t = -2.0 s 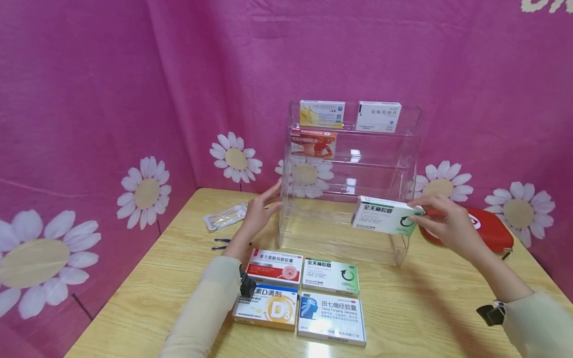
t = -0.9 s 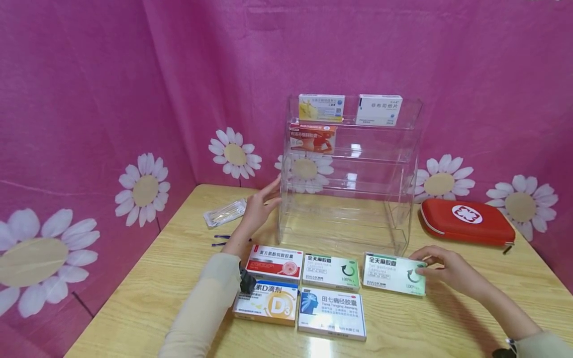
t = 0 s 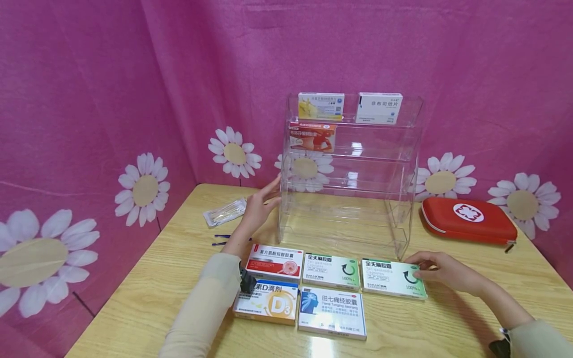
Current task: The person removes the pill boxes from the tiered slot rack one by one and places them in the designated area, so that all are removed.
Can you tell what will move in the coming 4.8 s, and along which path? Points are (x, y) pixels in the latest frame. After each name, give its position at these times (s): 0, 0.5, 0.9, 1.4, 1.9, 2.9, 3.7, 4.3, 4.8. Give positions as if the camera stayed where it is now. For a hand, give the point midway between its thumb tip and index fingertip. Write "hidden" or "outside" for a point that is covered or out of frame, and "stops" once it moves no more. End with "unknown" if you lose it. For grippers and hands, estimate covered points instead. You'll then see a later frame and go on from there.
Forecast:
red pill box: (312, 137) (312, 137) (312, 137) (312, 137) (312, 137) (330, 123) (376, 146) (422, 183) (452, 226)
right hand: (406, 267) (411, 250) (392, 213) (359, 155) (334, 134) (353, 123) (402, 145) (450, 185) (479, 224)

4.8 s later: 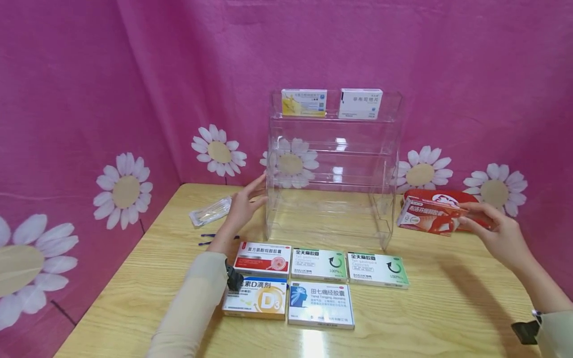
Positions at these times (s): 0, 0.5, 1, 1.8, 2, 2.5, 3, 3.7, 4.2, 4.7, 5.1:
red pill box: (431, 216) (441, 251) (440, 263) (438, 271) (438, 271) (434, 274) stops
right hand: (455, 213) (459, 242) (456, 250) (448, 257) (448, 258) (442, 242) (418, 188) (395, 115) (375, 101) stops

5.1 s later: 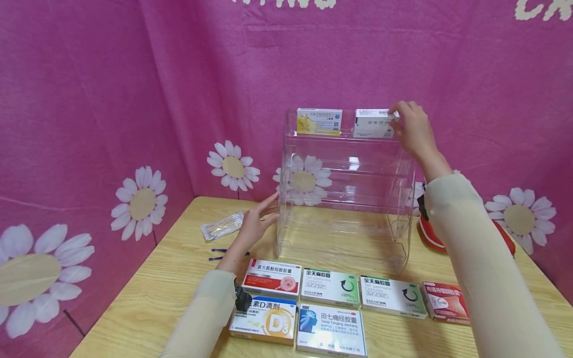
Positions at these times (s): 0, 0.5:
white pill box: (376, 123) (382, 110)
right hand: (391, 120) (399, 110)

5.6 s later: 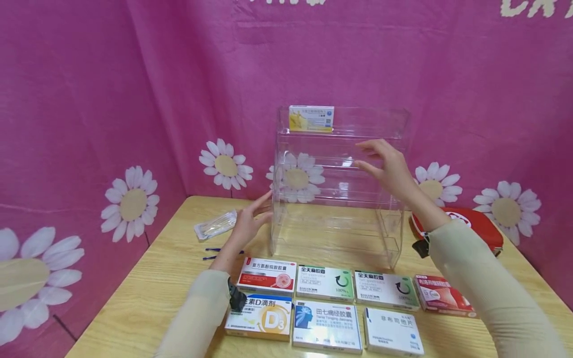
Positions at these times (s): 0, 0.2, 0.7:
right hand: (357, 157) (350, 140) (333, 117)

